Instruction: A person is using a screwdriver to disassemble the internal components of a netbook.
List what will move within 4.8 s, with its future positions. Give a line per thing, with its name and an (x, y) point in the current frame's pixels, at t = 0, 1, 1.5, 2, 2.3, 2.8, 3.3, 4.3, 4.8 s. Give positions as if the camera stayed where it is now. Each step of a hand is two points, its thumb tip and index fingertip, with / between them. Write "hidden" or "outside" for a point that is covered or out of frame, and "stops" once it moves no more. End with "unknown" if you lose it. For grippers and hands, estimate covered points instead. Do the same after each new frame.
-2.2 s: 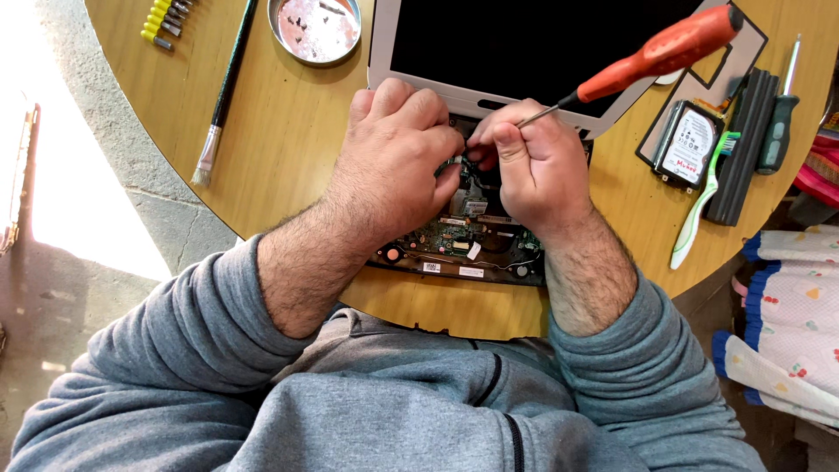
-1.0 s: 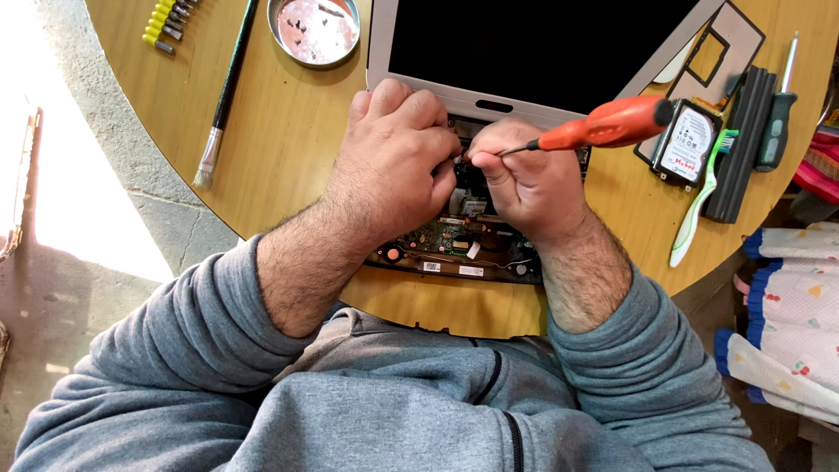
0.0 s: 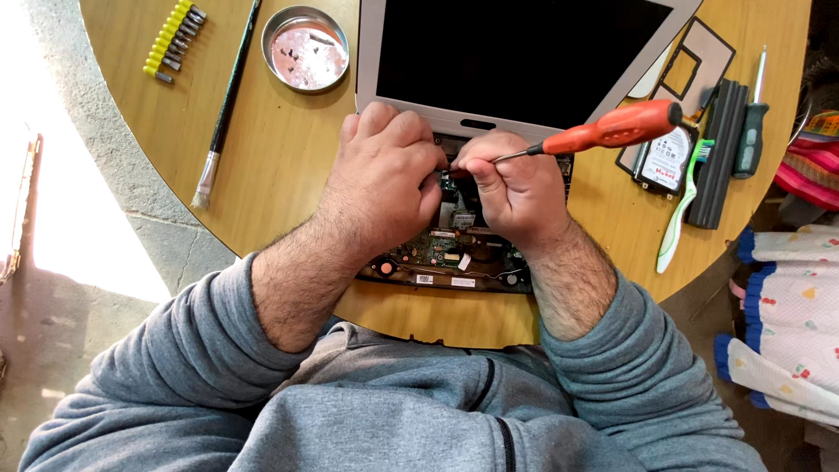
orange-handled screwdriver: (551, 146) (556, 141) (526, 158) (626, 149) (537, 243) (481, 223) (488, 224) (509, 237) (506, 242)
small wireless card with white label: hidden hidden hidden hidden (436, 184) (448, 179) (463, 197) (494, 229) hidden
left hand: (432, 176)/(434, 172) (434, 176)/(432, 175) (434, 175)/(432, 176) (436, 186)/(439, 171) (440, 194)/(440, 165) (442, 193)/(443, 163) (445, 210)/(441, 204) (436, 212)/(431, 200) (398, 272)/(394, 251)
right hand: (471, 159)/(462, 165) (471, 158)/(461, 166) (457, 166)/(456, 173) (524, 149)/(491, 156) (485, 189)/(507, 200) (473, 194)/(499, 191) (480, 195)/(506, 190) (492, 214)/(511, 208) (483, 238)/(501, 201)

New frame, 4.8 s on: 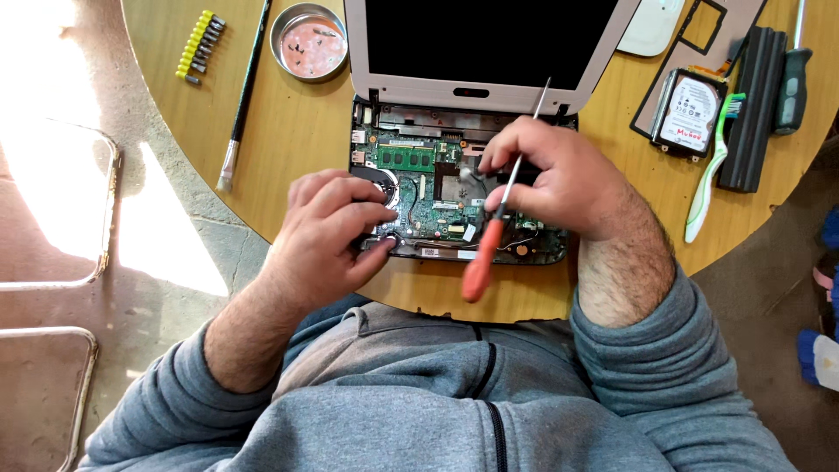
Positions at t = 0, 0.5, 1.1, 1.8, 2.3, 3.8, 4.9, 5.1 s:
orange-handled screwdriver: (502, 207) (662, 179) (651, 233) (589, 308) (583, 307) (595, 289) (592, 291) (584, 300)
left hand: (396, 238)/(390, 217) (427, 244)/(422, 231) (441, 219)/(435, 224) (446, 218)/(434, 216) (446, 213)/(433, 215) (439, 220)/(429, 225) stops
right hand: (479, 204)/(496, 166) (617, 158)/(513, 147) (524, 219)/(507, 226) (508, 264)/(519, 266) (503, 261)/(515, 269) (508, 253)/(524, 263) (503, 245)/(511, 258) (491, 254)/(508, 267)

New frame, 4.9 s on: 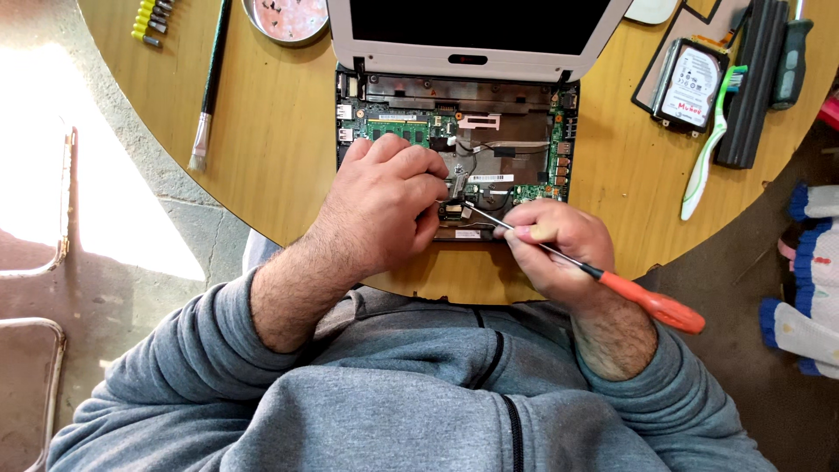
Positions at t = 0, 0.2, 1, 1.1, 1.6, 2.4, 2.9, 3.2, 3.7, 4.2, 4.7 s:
orange-handled screwdriver: (596, 274) (589, 284) (579, 247) (573, 248) (567, 244) (514, 229) (608, 222) (606, 240) stops
right hand: (504, 226)/(513, 240) (491, 237)/(510, 250) (484, 218)/(496, 228) (481, 220)/(493, 230) (475, 222)/(486, 229) (460, 218)/(465, 219) (494, 208)/(508, 217) (503, 220)/(517, 227) stops

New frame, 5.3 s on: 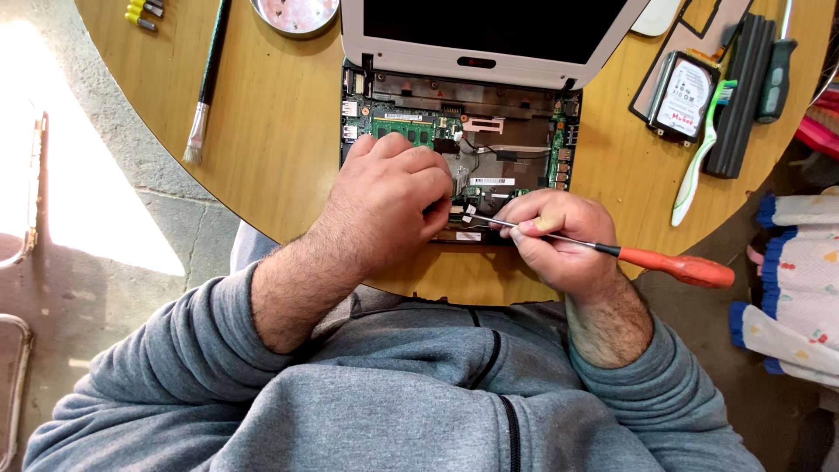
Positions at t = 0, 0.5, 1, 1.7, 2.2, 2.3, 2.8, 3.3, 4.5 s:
orange-handled screwdriver: (616, 252) (599, 273) (521, 268) (532, 277) (549, 271) (547, 271) (563, 273) (582, 288) (600, 287)
small wireless card with white label: hidden hidden hidden (474, 188) (466, 174) (464, 171) (456, 157) (448, 169) (448, 169)
left hand: (446, 195)/(431, 199) (446, 191)/(434, 200) (452, 208)/(452, 204) (464, 228)/(463, 201) (467, 215)/(488, 152) (468, 195)/(483, 136) (416, 171)/(441, 133) (380, 231)/(373, 212) (385, 252)/(395, 238)
right hand: (504, 227)/(525, 240) (527, 212)/(517, 224) (483, 212)/(493, 222) (491, 219)/(512, 226) (502, 207)/(530, 212) (503, 207)/(530, 212) (519, 218)/(535, 210) (555, 252)/(533, 217) (548, 266)/(501, 229)

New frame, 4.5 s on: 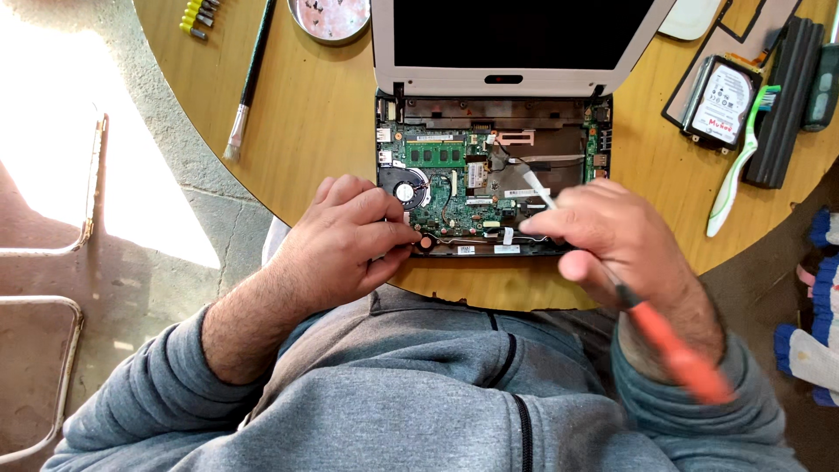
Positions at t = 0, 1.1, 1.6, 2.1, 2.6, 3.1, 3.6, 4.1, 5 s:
orange-handled screwdriver: (624, 294) (592, 269) (595, 265) (604, 252) (604, 253) (597, 249) (617, 246) (638, 257) (623, 337)
left hand: (409, 251)/(419, 238) (423, 209)/(437, 218) (422, 209)/(428, 220) (421, 200)/(430, 212) (435, 219)/(428, 220) (422, 211)/(426, 218) (411, 200)/(412, 194) (397, 216)/(399, 213) (480, 297)/(483, 272)
right hand: (571, 270)/(525, 232) (497, 242)/(509, 244) (499, 242)/(507, 244) (505, 240)/(515, 238) (506, 240)/(516, 238) (502, 241)/(510, 236) (512, 232)/(524, 234) (559, 230)/(545, 225) (547, 363)/(530, 311)

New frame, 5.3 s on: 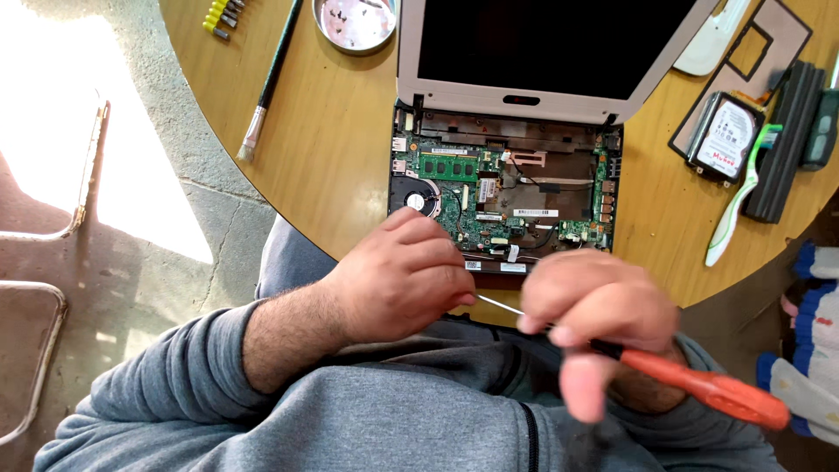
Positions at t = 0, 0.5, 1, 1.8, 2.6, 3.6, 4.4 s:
orange-handled screwdriver: (623, 354) (640, 248) (607, 175) (515, 231) (500, 242) (442, 274) (434, 253)
left hand: (479, 295)/(468, 288) (433, 220)/(433, 172) (403, 179)/(405, 151) (403, 207)/(416, 200) (398, 209)/(415, 199) (404, 210)/(418, 198) (431, 264)/(454, 257)
right hand: (581, 408)/(558, 333) (694, 314)/(688, 248) (663, 201)/(662, 163) (533, 273)/(609, 245) (522, 278)/(592, 258) (453, 336)/(427, 314) (454, 303)/(434, 284)

